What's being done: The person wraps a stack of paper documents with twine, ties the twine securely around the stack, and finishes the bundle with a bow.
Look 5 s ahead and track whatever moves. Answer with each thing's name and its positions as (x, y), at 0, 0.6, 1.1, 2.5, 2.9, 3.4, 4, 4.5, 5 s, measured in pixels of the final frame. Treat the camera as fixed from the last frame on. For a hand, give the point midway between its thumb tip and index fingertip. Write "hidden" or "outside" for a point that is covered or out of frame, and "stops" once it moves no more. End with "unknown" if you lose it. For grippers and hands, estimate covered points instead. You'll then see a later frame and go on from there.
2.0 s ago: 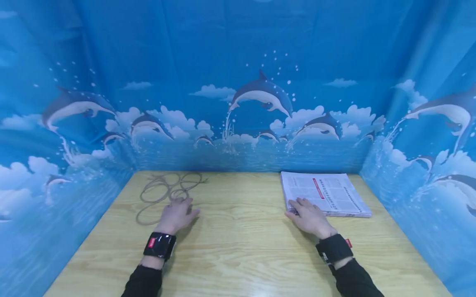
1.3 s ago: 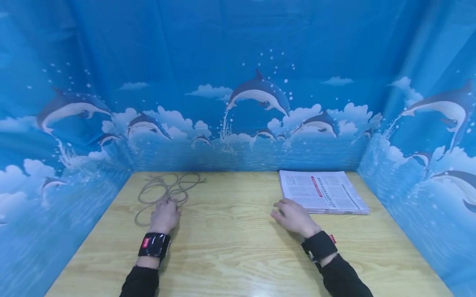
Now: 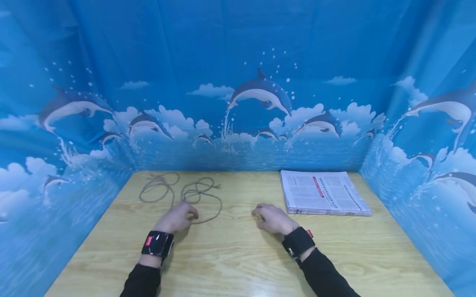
brown twine: (183, 196) (183, 196) (186, 197) (216, 224) (217, 224) (226, 228) (246, 230) (252, 231) (251, 231)
left hand: (194, 222) (188, 222) (199, 224) (193, 223) (195, 223) (202, 228) (201, 228) (186, 227) (181, 227)
right hand: (254, 219) (242, 214) (223, 215) (264, 229) (267, 226) (288, 235) (333, 236) (355, 217) (341, 213)

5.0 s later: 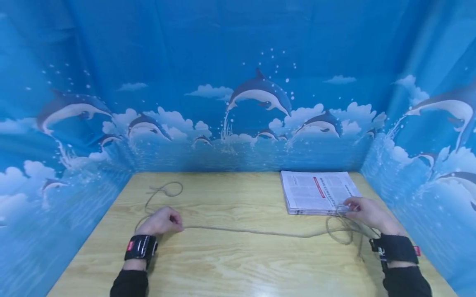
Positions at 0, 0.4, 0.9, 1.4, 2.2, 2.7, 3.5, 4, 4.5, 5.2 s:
stack of newspapers: (325, 192) (325, 192) (325, 192) (325, 192) (325, 192) (323, 193) (297, 194) (275, 196) (259, 199) (257, 199)
left hand: (181, 229) (177, 229) (169, 230) (172, 231) (186, 219) (209, 231) (216, 226) (221, 219) (227, 201) (221, 204)
right hand: (342, 213) (321, 236) (338, 233) (348, 231) (344, 203) (346, 199) (322, 202) (301, 208) (286, 210) (287, 207)

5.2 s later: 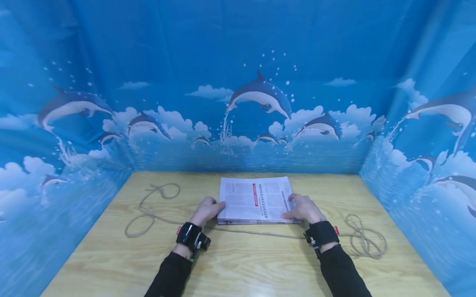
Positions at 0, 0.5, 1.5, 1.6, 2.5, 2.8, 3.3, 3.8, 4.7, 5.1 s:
stack of newspapers: (256, 200) (254, 199) (250, 197) (250, 197) (244, 193) (247, 198) (245, 190) (245, 193) (247, 202) (248, 205)
left hand: (220, 204) (224, 203) (221, 195) (223, 195) (210, 191) (211, 191) (210, 189) (212, 193) (207, 192) (211, 200)
right hand: (285, 208) (284, 209) (278, 207) (277, 206) (280, 195) (285, 189) (277, 191) (273, 194) (288, 189) (283, 190)

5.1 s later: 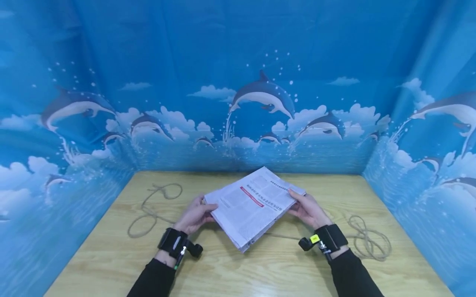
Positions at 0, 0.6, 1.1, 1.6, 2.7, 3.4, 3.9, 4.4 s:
brown twine: (269, 235) (269, 235) (269, 235) (269, 235) (222, 219) stops
stack of newspapers: (251, 206) (254, 207) (255, 219) (252, 226) (256, 222) stops
left hand: (215, 201) (220, 205) (227, 215) (227, 223) (220, 222) stops
right hand: (287, 190) (273, 199) (274, 204) (274, 203) (278, 203) (278, 204) (284, 222) (282, 216)

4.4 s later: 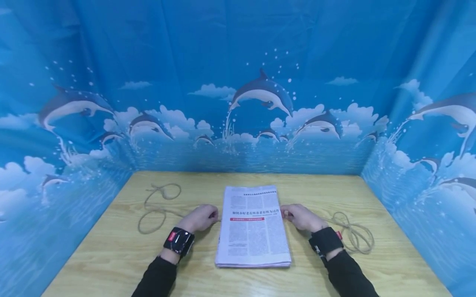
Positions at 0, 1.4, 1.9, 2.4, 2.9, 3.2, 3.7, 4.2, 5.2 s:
brown twine: (219, 220) (219, 218) (221, 213) (225, 208) (251, 192) (246, 191) (249, 193) (250, 182) (248, 186)
left hand: (216, 221) (204, 215) (213, 193) (227, 189) (239, 191) (244, 192) (235, 191) (213, 180) (247, 193)
right hand: (281, 216) (303, 200) (297, 188) (279, 181) (255, 187) (248, 192) (256, 183) (285, 167) (242, 199)

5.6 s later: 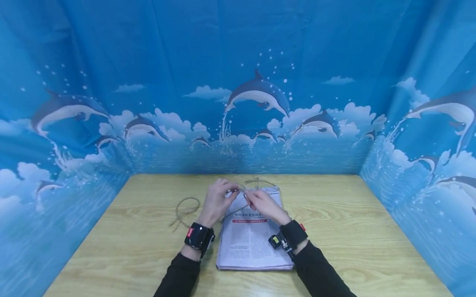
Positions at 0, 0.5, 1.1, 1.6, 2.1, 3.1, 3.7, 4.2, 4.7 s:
brown twine: (244, 196) (244, 197) (243, 199) (244, 198) (245, 195) (250, 200) (250, 206) (248, 211) (244, 214)
left hand: (239, 191) (242, 196) (242, 207) (240, 199) (230, 194) (196, 178) (150, 170) (161, 180) (194, 207)
right hand: (246, 199) (245, 193) (247, 191) (244, 194) (264, 181) (346, 169) (351, 177) (336, 181) unknown

